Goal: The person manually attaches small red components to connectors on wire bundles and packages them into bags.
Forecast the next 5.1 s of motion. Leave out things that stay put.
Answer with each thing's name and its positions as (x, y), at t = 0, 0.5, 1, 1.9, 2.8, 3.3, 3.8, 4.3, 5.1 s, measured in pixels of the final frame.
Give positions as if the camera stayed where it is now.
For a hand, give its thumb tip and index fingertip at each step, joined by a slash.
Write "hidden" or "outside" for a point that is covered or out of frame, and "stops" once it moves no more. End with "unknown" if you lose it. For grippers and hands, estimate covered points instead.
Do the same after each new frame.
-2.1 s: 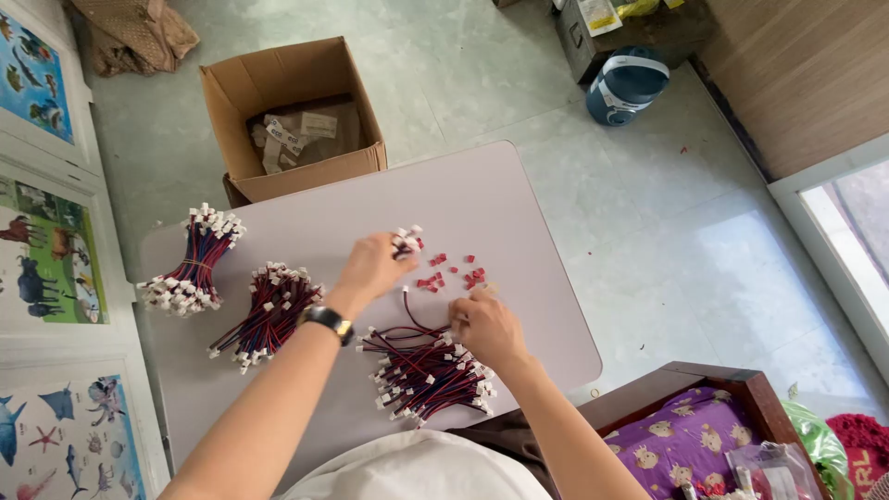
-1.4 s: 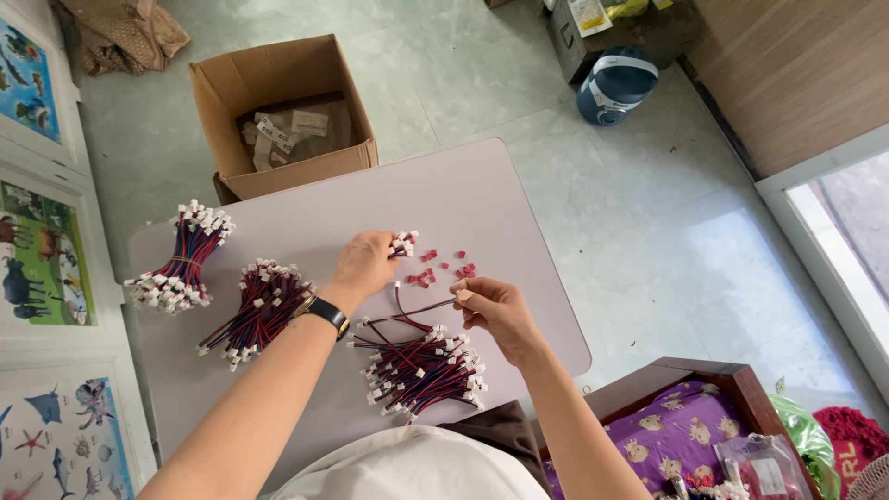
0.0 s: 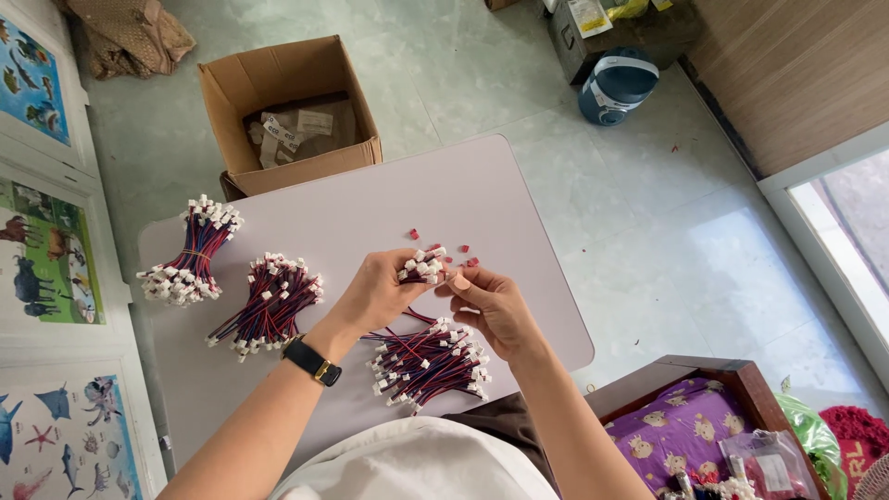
bundle of red and blue wires with white connectors: (418, 269) (420, 276) (424, 260) (414, 279) (421, 285) (394, 253) (397, 254) (398, 254) (413, 268)
left hand: (434, 280)/(440, 269) (431, 281)/(431, 268) (425, 271)/(424, 257) (436, 291)/(437, 274) (426, 287)/(433, 273) (405, 266)/(395, 260) (406, 267)/(399, 257) (413, 276)/(407, 276) (435, 276)/(430, 275)
right hand: (455, 275)/(446, 277) (453, 273)/(448, 283) (423, 359)/(428, 349) (450, 290)/(444, 292) (452, 272)/(449, 285) (443, 320)/(440, 313) (436, 310)/(431, 305) (428, 286)/(427, 289) (449, 276)/(439, 275)

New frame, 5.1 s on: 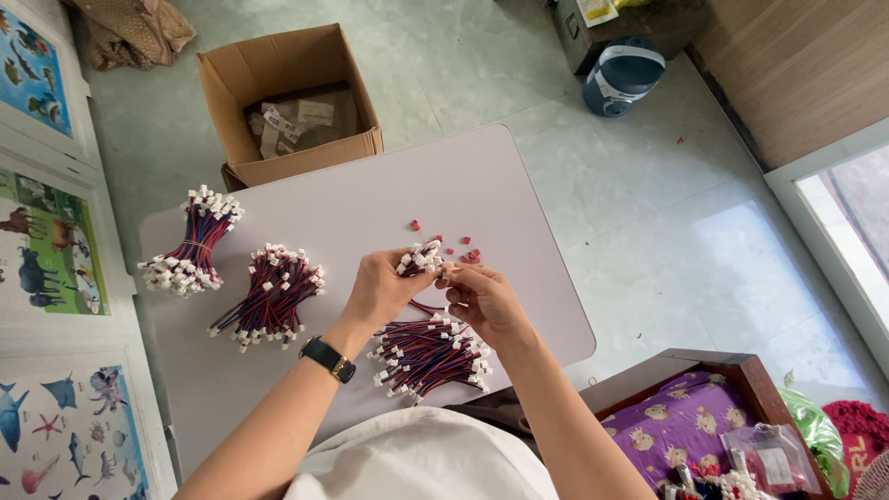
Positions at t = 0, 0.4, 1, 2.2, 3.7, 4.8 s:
left hand: (437, 270)/(432, 270) (429, 281)/(430, 268) (434, 276)/(436, 264) (433, 277)/(430, 267) (426, 278)/(429, 262) (420, 272)/(421, 253)
right hand: (451, 271)/(441, 270) (447, 275)/(438, 284) (449, 265)/(437, 273) (448, 277)/(449, 288) (442, 268)/(435, 280) (444, 260)/(435, 270)

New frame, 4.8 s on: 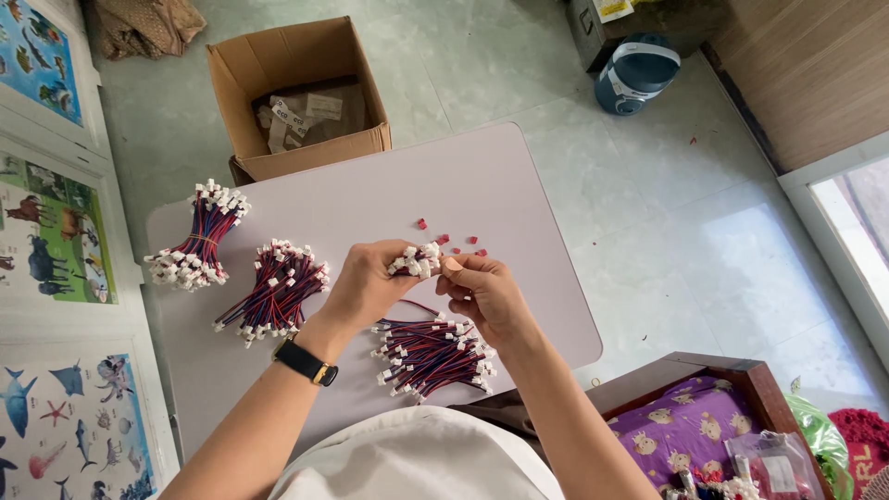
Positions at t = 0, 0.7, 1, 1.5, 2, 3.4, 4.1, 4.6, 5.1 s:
bundle of red and blue wires with white connectors: (413, 262) (421, 255) (431, 256) (417, 262) (417, 269) (410, 245) (427, 252) (428, 272) (415, 269)
left hand: (425, 271)/(427, 252) (427, 265)/(422, 250) (441, 267)/(439, 253) (432, 280)/(433, 269) (434, 284)/(437, 271) (421, 259)/(415, 255) (431, 264)/(426, 247) (436, 289)/(439, 275) (431, 286)/(430, 274)
right hand: (449, 260)/(440, 269) (435, 312)/(433, 306) (450, 268)/(441, 270) (452, 269)/(455, 261) (451, 268)/(440, 279) (443, 310)/(441, 299) (448, 286)/(443, 293) (454, 289)/(459, 294) (454, 275)/(441, 276)

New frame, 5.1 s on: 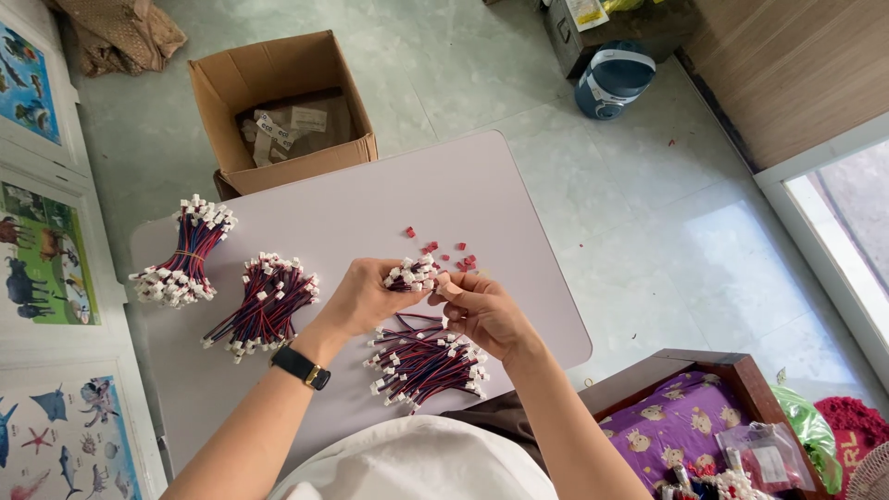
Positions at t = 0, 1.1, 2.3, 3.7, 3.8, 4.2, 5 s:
bundle of red and blue wires with white connectors: (408, 276) (389, 257) (410, 269) (410, 275) (403, 271) (448, 268) (420, 275)
left hand: (424, 292)/(423, 281) (408, 266)/(397, 278) (436, 283)/(438, 280) (425, 295)/(423, 298) (419, 286)/(413, 293) (441, 280)/(436, 271) (432, 293)/(426, 286)
right hand: (447, 280)/(434, 282) (445, 312)/(451, 313) (449, 281)/(448, 289) (442, 284)/(438, 296) (449, 310)/(454, 306) (449, 329)/(448, 325) (449, 285)/(444, 283)

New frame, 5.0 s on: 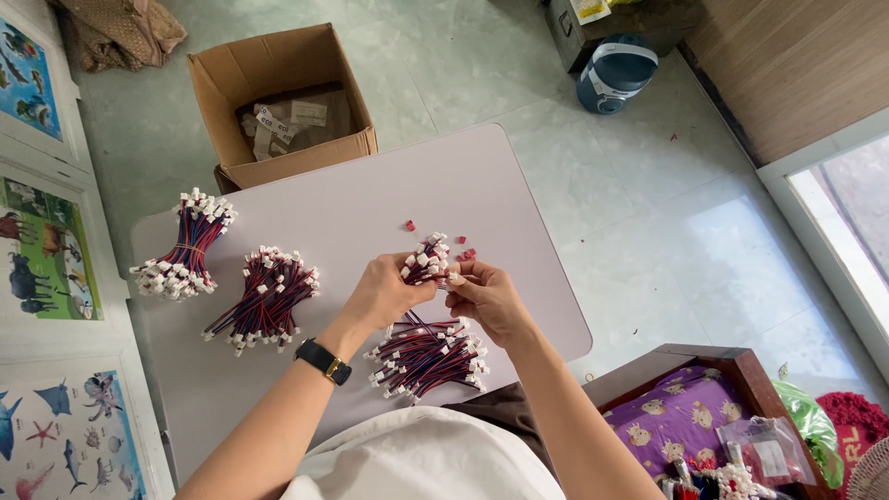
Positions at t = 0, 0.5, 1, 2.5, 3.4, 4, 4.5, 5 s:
bundle of red and blue wires with white connectors: (422, 265) (420, 265) (420, 261) (427, 270) (419, 265) (441, 251) (433, 265) (428, 269)
left hand: (434, 284)/(429, 276) (434, 279)/(437, 272) (444, 275)/(441, 270) (438, 289)/(437, 274) (432, 283)/(427, 266) (436, 264)/(430, 253) (447, 281)/(444, 272) (444, 288)/(440, 284)
right hand: (451, 276)/(446, 274) (455, 274)/(446, 281) (453, 268)/(448, 279) (449, 282)/(453, 266) (449, 288)/(445, 299) (455, 310)/(449, 307) (465, 280)/(461, 284) (457, 280)/(459, 267)

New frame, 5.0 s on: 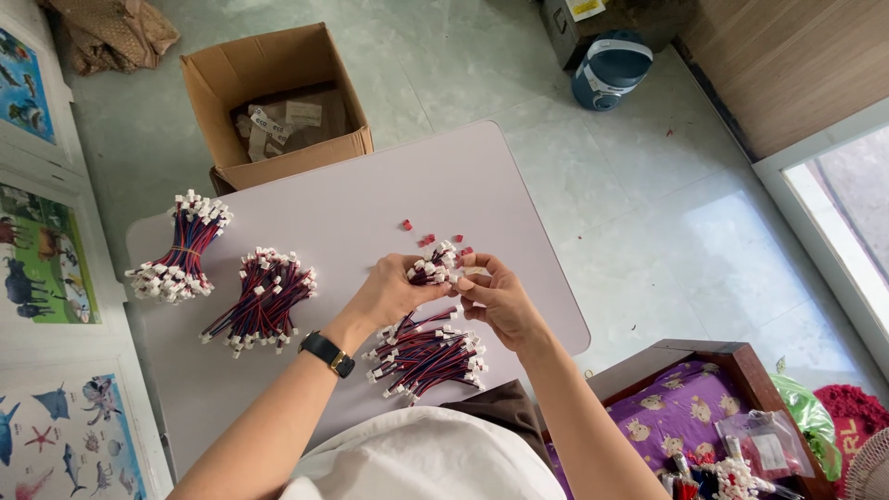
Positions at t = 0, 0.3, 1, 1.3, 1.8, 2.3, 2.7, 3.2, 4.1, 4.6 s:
bundle of red and blue wires with white connectors: (429, 268) (424, 265) (411, 260) (394, 250) (316, 245) (429, 226) (444, 243) (436, 260) (429, 271) (428, 273)
single wire with white connectors: hidden hidden hidden hidden (387, 313) (413, 322) (428, 314) (428, 294) hidden hidden
left hand: (446, 287)/(441, 282) (442, 280)/(432, 281) (436, 268)/(441, 260) (415, 250)/(415, 260) (348, 238)/(348, 240) (431, 233)/(425, 222) (433, 248)/(433, 240) (440, 279)/(441, 264) (451, 289)/(451, 277) (442, 298)/(443, 282)
right hand: (458, 279)/(461, 265) (454, 273)/(451, 288) (446, 267)/(453, 266) (424, 296)/(428, 285) (426, 329)/(426, 325) (448, 322)/(450, 318) (457, 302)/(451, 298) (455, 281)/(446, 290) (460, 279)/(448, 295) (467, 274)/(464, 265)

